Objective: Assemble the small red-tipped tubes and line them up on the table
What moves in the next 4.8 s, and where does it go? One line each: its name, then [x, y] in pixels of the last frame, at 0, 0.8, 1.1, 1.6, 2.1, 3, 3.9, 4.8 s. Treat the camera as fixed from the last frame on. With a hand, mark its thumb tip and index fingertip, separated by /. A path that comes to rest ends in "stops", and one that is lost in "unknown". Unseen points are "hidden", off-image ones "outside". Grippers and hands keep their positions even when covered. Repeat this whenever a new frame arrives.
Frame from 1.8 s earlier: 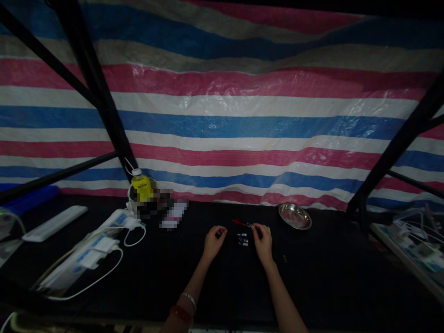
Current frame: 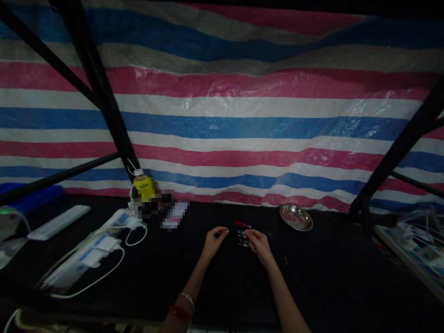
red tube with silver end: [242, 224] [242, 224] [242, 224] [242, 224] [242, 224] [242, 224] [243, 225] [252, 211]
left hand: [229, 230]/[229, 230] [225, 228]/[226, 229] [226, 229]/[227, 230] [226, 230]/[228, 229] [226, 230]/[228, 229] [225, 229]/[228, 229] [221, 225]/[224, 224] [152, 209]/[139, 204]
right hand: [247, 232]/[244, 233] [264, 229]/[262, 228] [262, 234]/[258, 231] [266, 235]/[264, 228] [268, 240]/[277, 234] [275, 245]/[280, 234] [254, 225]/[253, 224] [256, 218]/[255, 217]

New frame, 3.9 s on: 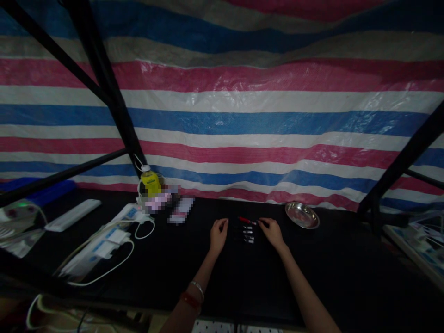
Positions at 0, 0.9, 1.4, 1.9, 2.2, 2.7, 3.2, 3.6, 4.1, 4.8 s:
red tube with silver end: [248, 221] [257, 208] [259, 206] [264, 204] [265, 204] [263, 204] [243, 211] [245, 211] [245, 217] [245, 220]
left hand: [226, 221]/[229, 220] [158, 204]/[146, 199] [159, 203]/[148, 196] unknown
right hand: [259, 222]/[257, 220] [261, 214]/[260, 213] [263, 211]/[260, 212] [266, 211]/[264, 210] [268, 210]/[266, 210] [267, 211]/[264, 211] [251, 216]/[247, 222] [255, 212]/[254, 223] [262, 214]/[261, 215] [260, 222]/[258, 222]

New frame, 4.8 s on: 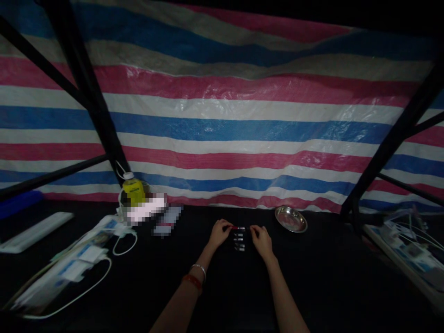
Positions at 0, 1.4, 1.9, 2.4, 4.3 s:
right hand: [251, 229]/[249, 229] [251, 240]/[251, 229] [248, 239]/[250, 228] [248, 233]/[246, 226] unknown

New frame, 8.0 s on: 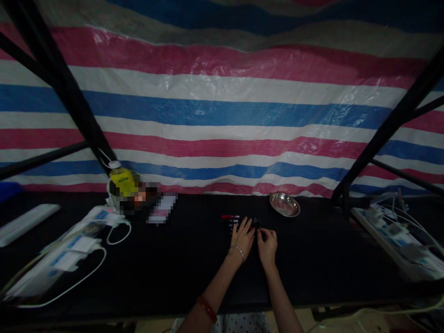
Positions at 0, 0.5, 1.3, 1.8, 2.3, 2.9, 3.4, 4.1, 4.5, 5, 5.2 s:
small red cap: hidden hidden [254, 236] [247, 233] [249, 231] [249, 230] [248, 231] [251, 231] [245, 233] stops
left hand: [252, 237]/[257, 230] [255, 235]/[260, 231] [250, 242]/[256, 240] [250, 236]/[247, 237] [247, 233]/[244, 234] [245, 232]/[242, 234] [246, 233]/[243, 235] [244, 242]/[244, 234] [224, 237]/[225, 231] stops
right hand: [260, 231]/[258, 230] [260, 231]/[258, 228] [257, 230]/[256, 231] [249, 232]/[248, 229] [253, 230]/[253, 227] [251, 230]/[250, 227] [250, 231]/[249, 228] [256, 228]/[257, 224] [252, 230]/[251, 224] [247, 232]/[246, 224] [247, 230]/[246, 223]

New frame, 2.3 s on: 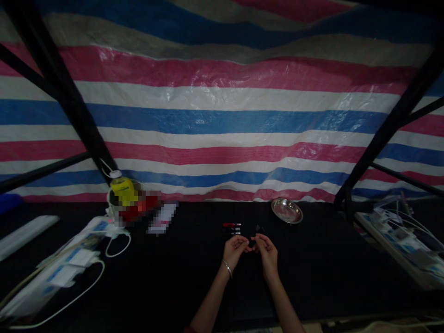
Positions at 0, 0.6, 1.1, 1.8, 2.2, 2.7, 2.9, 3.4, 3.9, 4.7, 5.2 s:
black tube with silver end: [234, 238] [234, 238] [234, 238] [234, 238] [234, 238] [234, 240] [234, 240] [236, 239] [236, 236] [235, 239] [219, 231]
left hand: [250, 241]/[247, 242] [249, 240]/[245, 242] [249, 241]/[246, 243] [247, 251]/[247, 242] [227, 246]/[228, 240] [228, 247]/[230, 243] [228, 247]/[230, 242] [230, 248]/[231, 243] [229, 249]/[232, 244] [230, 247]/[229, 240] [217, 236]/[219, 236]
right hand: [256, 238]/[256, 235] [255, 239]/[253, 235] [253, 239]/[252, 235] [260, 236]/[260, 231] [255, 238]/[254, 231] [251, 240]/[249, 232] [250, 238]/[248, 231] [250, 235]/[247, 229] [254, 235]/[252, 228] [247, 242]/[240, 234] [237, 235]/[230, 227]

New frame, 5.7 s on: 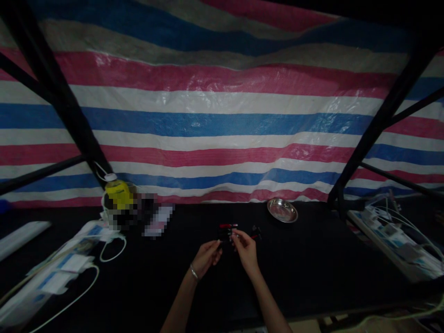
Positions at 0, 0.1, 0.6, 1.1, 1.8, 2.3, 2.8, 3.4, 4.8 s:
left hand: [221, 241]/[224, 245] [221, 242]/[224, 242] [219, 240]/[217, 244] [219, 245]/[219, 247] [217, 243]/[216, 246] [214, 238]/[211, 241] [217, 240]/[214, 244] [221, 242]/[219, 245] [259, 254]/[264, 252]
right hand: [233, 236]/[232, 231] [235, 237]/[235, 232] [235, 242]/[235, 243] [236, 248]/[233, 246] [249, 238]/[247, 234] [254, 238]/[253, 235] [252, 240]/[251, 238] [257, 239]/[260, 233] [271, 246]/[267, 241]

